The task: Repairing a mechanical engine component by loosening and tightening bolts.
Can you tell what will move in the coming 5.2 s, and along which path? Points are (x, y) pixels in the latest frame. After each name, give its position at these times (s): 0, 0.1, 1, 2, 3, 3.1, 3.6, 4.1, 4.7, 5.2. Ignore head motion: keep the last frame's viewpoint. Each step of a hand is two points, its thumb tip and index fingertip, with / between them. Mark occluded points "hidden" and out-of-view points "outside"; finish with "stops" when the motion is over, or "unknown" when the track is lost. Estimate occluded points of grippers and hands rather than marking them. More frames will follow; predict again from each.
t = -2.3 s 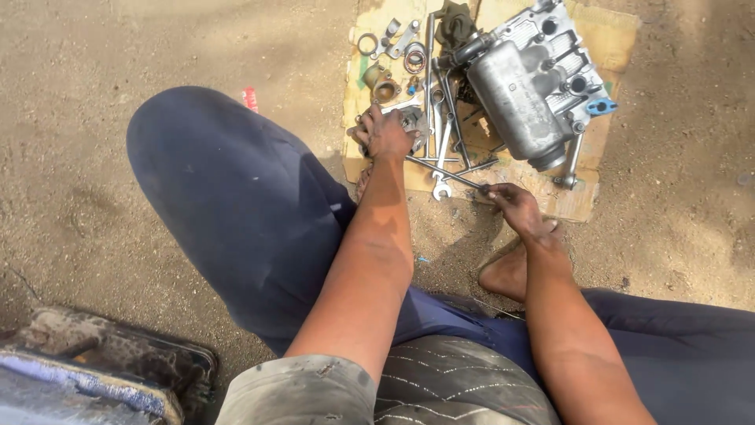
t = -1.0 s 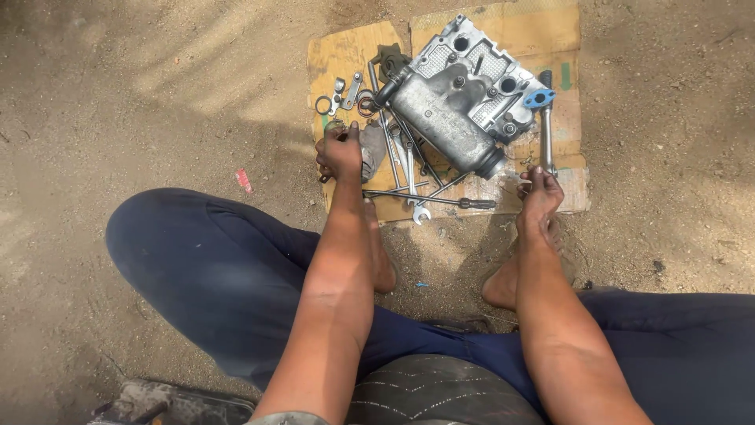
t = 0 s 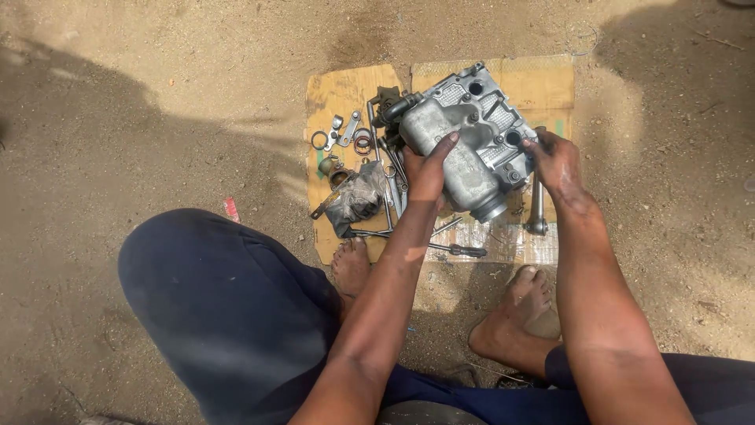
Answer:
aluminium cylinder head with intake manifold: (466, 139) (483, 133) (519, 142) (497, 159) (494, 73) (491, 67) (490, 62) (484, 95) stops
long black-handled screwdriver: (432, 246) (432, 246) (432, 246) (432, 246) (432, 246) (432, 246) (432, 246) (432, 246) (424, 230) (434, 204)
left hand: (456, 137)/(436, 129) (481, 117)/(459, 105) (549, 215)/(557, 158) (479, 236)/(452, 192) (452, 63)/(436, 78) (451, 60)/(437, 77) (448, 75)/(443, 78) (340, 122)/(338, 126) (389, 205)/(393, 200) (388, 183)/(384, 187)
right hand: (525, 146)/(537, 135) (532, 155)/(537, 152) (590, 192)/(577, 184) (602, 164)/(570, 157) (556, 24)/(542, 54) (553, 24)/(538, 53) (553, 17)/(543, 31) (589, 131)/(577, 142) (449, 237)/(448, 233) (453, 228)/(441, 218)

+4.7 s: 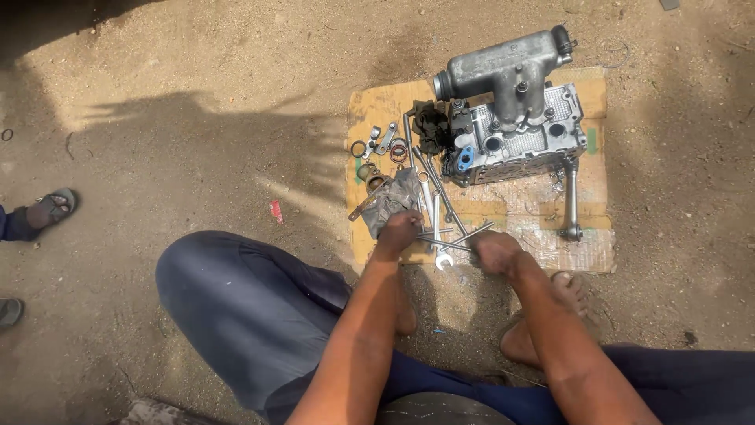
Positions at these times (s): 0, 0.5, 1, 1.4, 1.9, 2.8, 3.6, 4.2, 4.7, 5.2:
long black-handled screwdriver: (451, 246) (458, 221) (415, 214) (418, 214) (417, 211) (412, 198) stops
T-handle socket wrench: (440, 191) (440, 191) (443, 188) (450, 190) (459, 199) (475, 56) (464, 61) (464, 69) (471, 72) (472, 61)
left hand: (417, 223)/(421, 218) (415, 201)/(411, 205) (419, 211)/(408, 206) (418, 203)/(407, 198) (440, 209)/(440, 195) (470, 105)/(473, 96) (463, 108)/(464, 97) (405, 215)/(399, 220) (413, 224)/(402, 217) (408, 208)/(405, 207)
right hand: (478, 256)/(477, 252) (482, 247)/(469, 236) (471, 246)/(463, 241) (476, 227)/(475, 225) (500, 176)/(504, 172) (483, 25)/(475, 3) (473, 34)/(455, 17) (463, 65)/(461, 25) (470, 64)/(466, 25) (465, 59)/(457, 16)

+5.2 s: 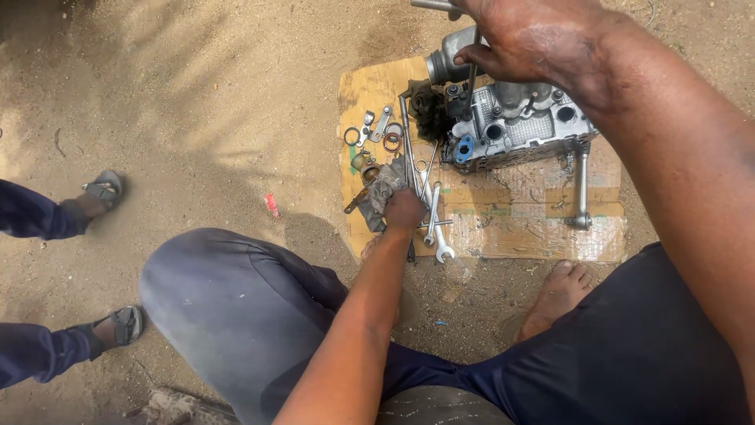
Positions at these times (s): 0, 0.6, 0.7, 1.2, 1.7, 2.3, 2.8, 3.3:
T-handle socket wrench: (473, 65) (474, 81) (471, 82) (467, 82) (476, 72) (461, 86) (457, 75) (455, 77)
T-handle socket wrench: (413, 179) (416, 172) (413, 166) (393, 161) (351, 144) (244, 118) (183, 149) (193, 149)
small silver spanner: (433, 215) (432, 194) (430, 190) (436, 202) stops
left hand: (412, 201)/(408, 199) (424, 203)/(412, 197) (425, 197)/(416, 196) (414, 176)/(408, 185) (368, 153)/(365, 152) (266, 100)/(272, 93) (208, 127)/(211, 120) (206, 133)/(207, 128)
right hand: (467, 55)/(459, 7) (466, 63)/(460, 16) (460, 65)/(457, 17) (457, 65)/(459, 17) (472, 57)/(476, 10) (471, 51)/(485, 21) (460, 41)/(481, 5) (451, 44)/(464, 7)

